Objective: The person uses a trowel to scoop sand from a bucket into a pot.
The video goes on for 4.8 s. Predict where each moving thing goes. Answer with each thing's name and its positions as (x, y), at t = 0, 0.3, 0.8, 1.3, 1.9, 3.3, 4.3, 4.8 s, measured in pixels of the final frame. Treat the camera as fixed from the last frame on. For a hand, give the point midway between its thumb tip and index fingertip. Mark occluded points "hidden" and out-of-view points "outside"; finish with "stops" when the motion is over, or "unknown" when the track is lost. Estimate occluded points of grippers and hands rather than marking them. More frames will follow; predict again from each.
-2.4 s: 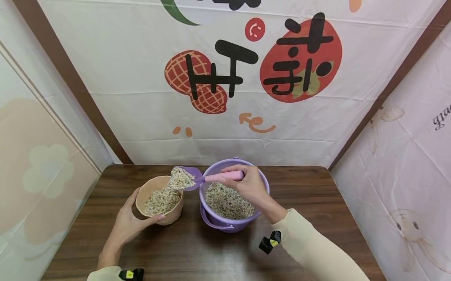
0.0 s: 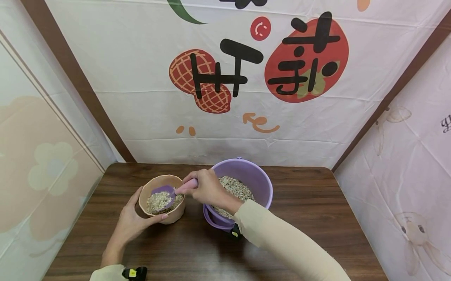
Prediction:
purple trowel with pink handle: (174, 193) (176, 194) (180, 191) (191, 183) (230, 176) (261, 191) stops
left hand: (145, 199) (144, 199) (144, 199) (144, 198) (144, 199) (148, 192) (203, 192) (205, 193)
right hand: (172, 188) (174, 191) (177, 190) (195, 182) (238, 177) (268, 192) stops

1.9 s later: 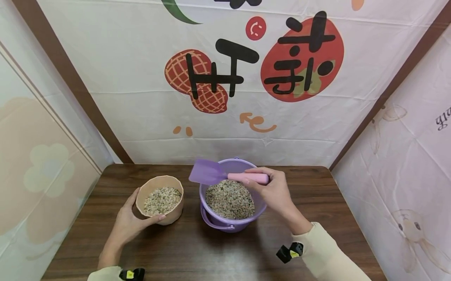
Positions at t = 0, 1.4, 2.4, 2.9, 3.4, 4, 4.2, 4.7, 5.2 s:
purple trowel with pink handle: (226, 176) (258, 191) (259, 193) (261, 191) (257, 188) (250, 185) (248, 183) (247, 182) (243, 185)
left hand: (141, 200) (145, 193) (200, 192) stops
right hand: (234, 177) (265, 192) (266, 193) (265, 191) (258, 188) (247, 182) (245, 179) (243, 179) (240, 181)

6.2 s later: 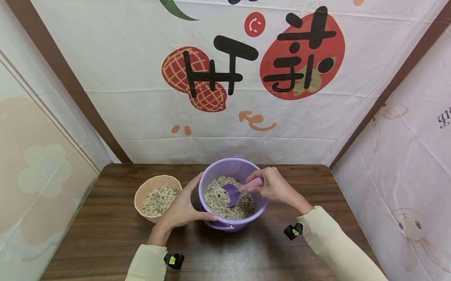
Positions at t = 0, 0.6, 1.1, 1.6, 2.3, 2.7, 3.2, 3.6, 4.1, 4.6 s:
purple trowel with pink handle: (240, 190) (241, 196) (239, 195) (239, 196) (239, 195) (240, 192) (248, 186) (253, 185) (258, 186) (261, 186)
right hand: (238, 187) (239, 190) (238, 189) (239, 193) (240, 192) (243, 189) (253, 186) (260, 186) (265, 188) (267, 187)

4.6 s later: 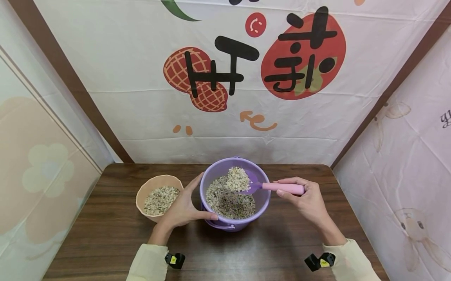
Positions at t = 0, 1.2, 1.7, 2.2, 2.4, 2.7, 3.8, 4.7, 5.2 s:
purple trowel with pink handle: (261, 186) (261, 186) (260, 186) (259, 185) (259, 185) (256, 182) (204, 177) (186, 179) (183, 179)
right hand: (268, 187) (268, 188) (267, 188) (267, 186) (267, 186) (264, 184) (211, 177) (188, 175) (184, 175)

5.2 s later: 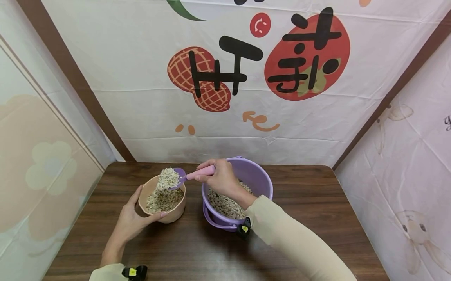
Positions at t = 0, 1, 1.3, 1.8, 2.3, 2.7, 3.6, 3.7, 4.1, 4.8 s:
purple trowel with pink handle: (186, 178) (189, 177) (192, 177) (195, 181) (191, 185) (190, 185) (200, 179) (203, 177) (223, 176) (254, 184)
right hand: (187, 174) (189, 174) (191, 174) (193, 177) (188, 184) (188, 183) (202, 179) (206, 178) (228, 177) (259, 185)

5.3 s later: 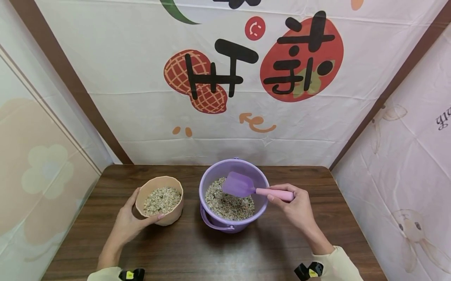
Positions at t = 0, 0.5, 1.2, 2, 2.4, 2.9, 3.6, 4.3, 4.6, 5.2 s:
purple trowel with pink handle: (254, 190) (256, 193) (255, 193) (255, 193) (255, 193) (256, 195) (251, 204) (237, 197) (236, 194) (236, 192)
right hand: (259, 191) (259, 193) (259, 194) (259, 193) (259, 194) (256, 195) (246, 203) (236, 193) stops

